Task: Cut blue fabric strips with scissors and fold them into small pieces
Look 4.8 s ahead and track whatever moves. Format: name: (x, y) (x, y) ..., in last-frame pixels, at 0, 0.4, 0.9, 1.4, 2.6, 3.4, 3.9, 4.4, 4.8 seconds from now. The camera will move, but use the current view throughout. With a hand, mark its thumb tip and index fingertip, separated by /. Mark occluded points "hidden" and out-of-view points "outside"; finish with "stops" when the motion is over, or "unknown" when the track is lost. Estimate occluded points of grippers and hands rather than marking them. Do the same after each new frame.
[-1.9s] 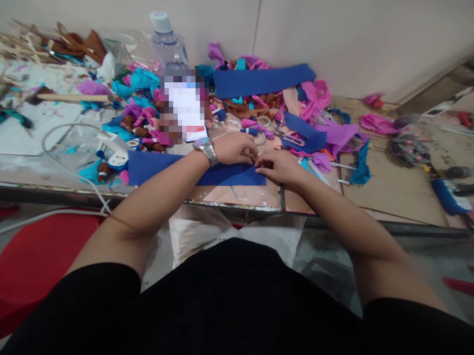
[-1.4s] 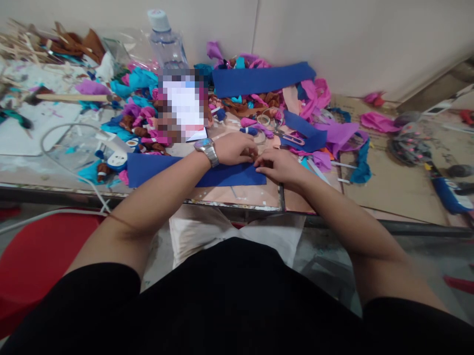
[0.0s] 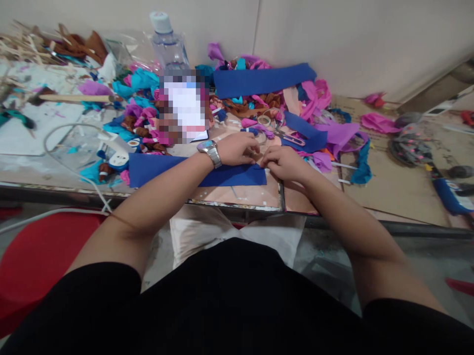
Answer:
left hand: (254, 162)/(257, 154) (255, 160)/(256, 154) (255, 160)/(256, 154) (254, 160)/(256, 154) (257, 166)/(258, 156) (256, 167)/(262, 152) (256, 166)/(265, 147) (253, 160)/(253, 155) (249, 159)/(251, 159)
right hand: (270, 164)/(260, 170) (271, 164)/(262, 171) (272, 164)/(260, 168) (270, 165)/(259, 169) (270, 165)/(263, 171) (265, 165)/(257, 166) (262, 165)/(254, 163) (260, 166)/(255, 162) (262, 166)/(258, 163)

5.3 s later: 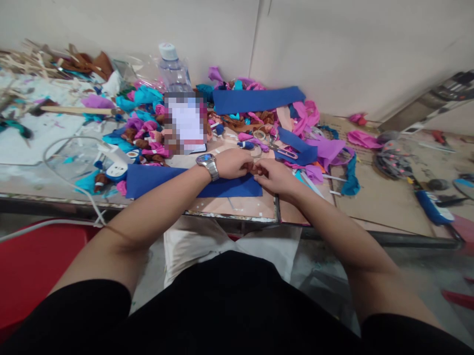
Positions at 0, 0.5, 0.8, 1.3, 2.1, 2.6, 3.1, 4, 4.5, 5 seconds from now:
left hand: (244, 171)/(248, 172) (245, 156)/(246, 153) (246, 149)/(243, 144) (248, 169)/(250, 169) (248, 168)/(250, 170) (250, 164)/(255, 163) (250, 169)/(252, 168) (249, 169)/(252, 170) (245, 171)/(252, 173) (247, 174)/(251, 173)

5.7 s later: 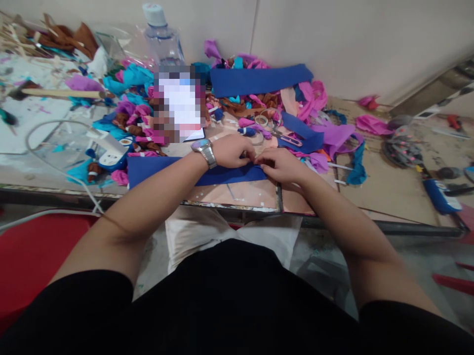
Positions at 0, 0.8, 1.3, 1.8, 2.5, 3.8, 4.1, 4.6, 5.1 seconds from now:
left hand: (248, 161)/(253, 162) (249, 160)/(255, 155) (250, 158)/(254, 154) (249, 158)/(250, 155) (244, 159)/(251, 162) (249, 157)/(251, 153) stops
right hand: (264, 167)/(254, 166) (260, 165)/(256, 163) (260, 167)/(255, 163) (260, 169)/(255, 165) (261, 169)/(254, 166) (269, 168)/(260, 175) (271, 166)/(263, 173) (268, 166)/(257, 173) (272, 168)/(267, 176)

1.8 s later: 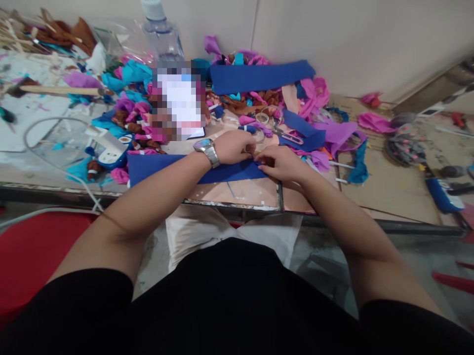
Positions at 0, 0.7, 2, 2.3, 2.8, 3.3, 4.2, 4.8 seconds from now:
right hand: (261, 167)/(256, 163) (262, 168)/(255, 164) (270, 167)/(261, 173) (272, 165)/(264, 171) (269, 165)/(258, 171) (272, 166)/(268, 175) (270, 164)/(263, 171) (270, 163)/(260, 167)

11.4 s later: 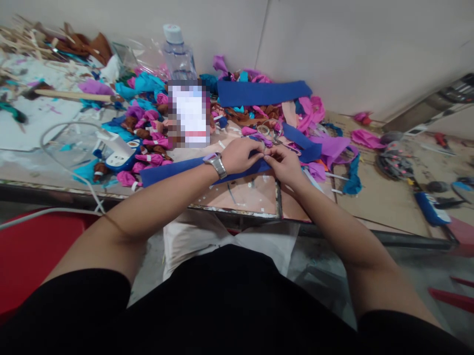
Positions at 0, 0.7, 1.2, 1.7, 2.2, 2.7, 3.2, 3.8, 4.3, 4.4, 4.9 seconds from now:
left hand: (262, 155)/(261, 155) (261, 157)/(261, 157) (261, 157)/(262, 156) (261, 157)/(261, 157) (261, 158)/(260, 158) (259, 157)/(256, 158) (259, 161)/(255, 161) (260, 159)/(251, 164) (260, 158)/(250, 164) (259, 156)/(250, 163) (256, 157)/(255, 162)

